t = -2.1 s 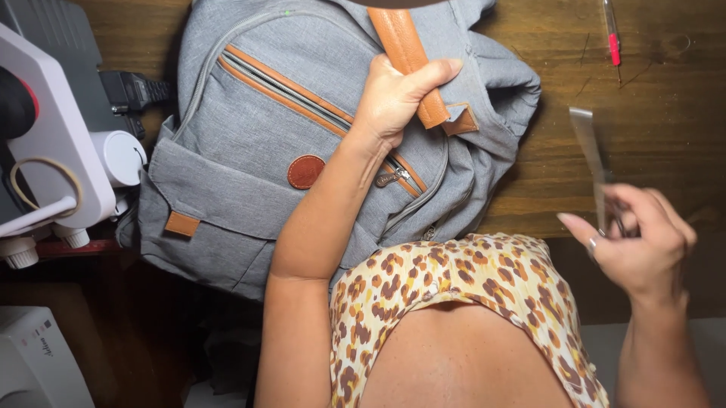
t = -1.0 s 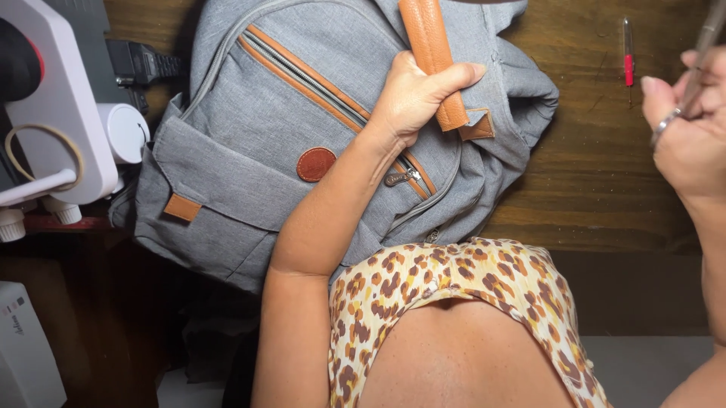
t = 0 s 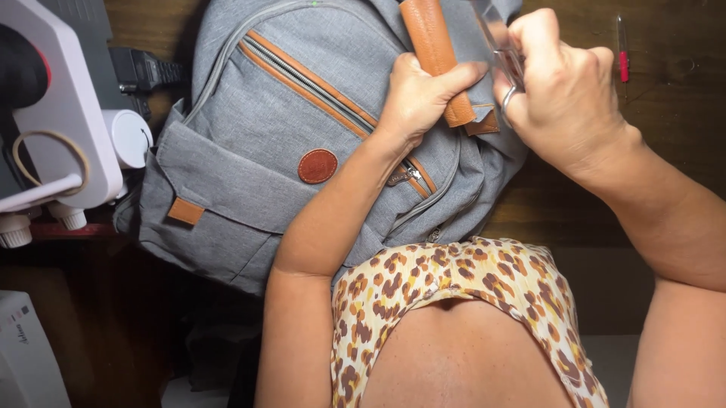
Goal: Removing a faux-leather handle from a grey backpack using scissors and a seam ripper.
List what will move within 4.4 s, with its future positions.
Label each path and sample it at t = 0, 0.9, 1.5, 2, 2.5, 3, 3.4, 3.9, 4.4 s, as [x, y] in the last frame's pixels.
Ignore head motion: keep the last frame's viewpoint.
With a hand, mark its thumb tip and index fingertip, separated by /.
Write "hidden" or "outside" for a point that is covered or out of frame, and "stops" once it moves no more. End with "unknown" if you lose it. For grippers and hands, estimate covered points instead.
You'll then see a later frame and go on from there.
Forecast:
steel scissors: [503, 51] [536, 9] [535, 14] [609, 64] [589, 78] [580, 75] [596, 80] [696, 76] [683, 72]
left hand: [482, 68]/[444, 83] [488, 51]/[447, 2] [498, 44]/[488, 29] [501, 32]/[501, 27] [493, 26]/[495, 19] [483, 30]/[495, 30] [467, 22]/[464, 18] [465, 46]/[438, 51] [444, 46]/[420, 26]
right hand: [501, 68]/[520, 41] [524, 33]/[528, 34] [514, 33]/[518, 45] [617, 113]/[626, 63] [610, 102]/[616, 89] [646, 80]/[651, 106] [636, 112]/[655, 109] [649, 113]/[689, 102] [667, 122]/[669, 111]

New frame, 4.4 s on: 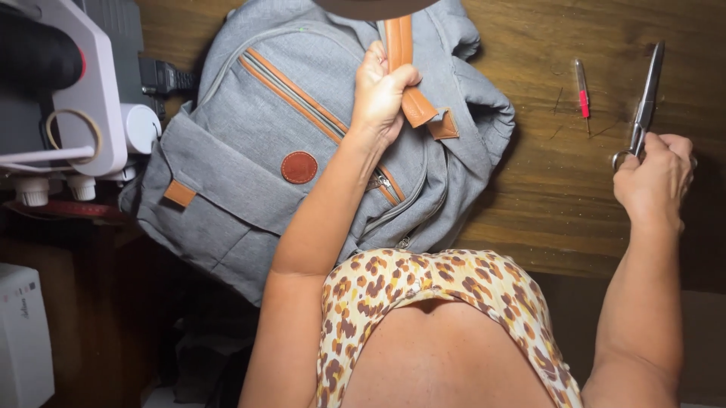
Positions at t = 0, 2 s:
grey backpack with tan trim: [318, 145] [297, 114]
steel scissors: [644, 113] [616, 105]
left hand: [417, 77]/[396, 59] [356, 41]/[344, 40]

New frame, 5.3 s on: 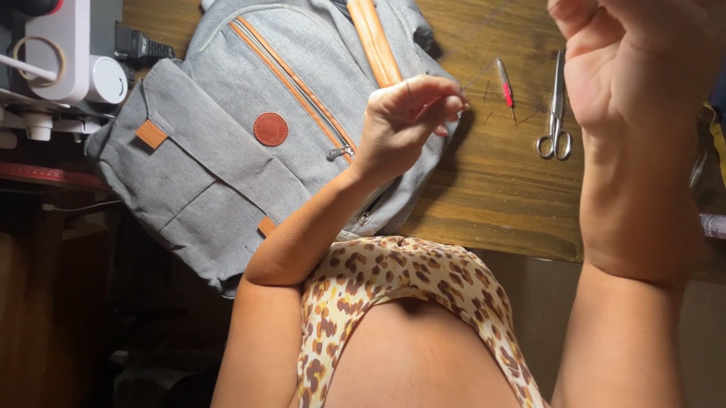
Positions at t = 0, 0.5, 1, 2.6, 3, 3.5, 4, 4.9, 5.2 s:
grey backpack with tan trim: [284, 125] [284, 125] [284, 125] [284, 125] [284, 125] [284, 125] [284, 125] [308, 126] [280, 102]
needle with thin thread: hidden hidden hidden [459, 125] [445, 139] [437, 156] hidden hidden hidden
left hand: [453, 103]/[457, 100] [378, 62]/[386, 57] [403, 68]/[406, 61] [413, 126]/[396, 128] [398, 132]/[400, 131] [404, 162]/[400, 153] [394, 115]/[392, 116] [263, 110]/[183, 29] [215, 71]/[143, 36]

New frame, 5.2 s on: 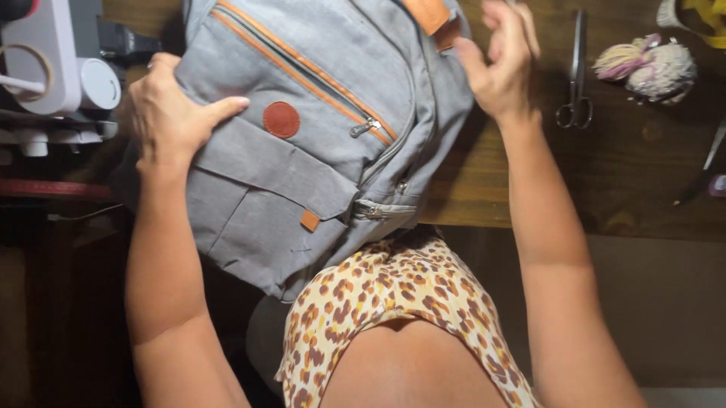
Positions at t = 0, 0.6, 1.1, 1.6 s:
grey backpack with tan trim: [306, 125] [363, 97] [401, 124] [507, 144]
left hand: [245, 100]/[179, 66] [252, 17]/[225, 38] [329, 150]/[318, 158] [456, 274]/[467, 256]
right hand: [464, 41]/[489, 25] [537, 49]/[542, 53] [470, 33]/[490, 34] [508, 23]/[511, 26]

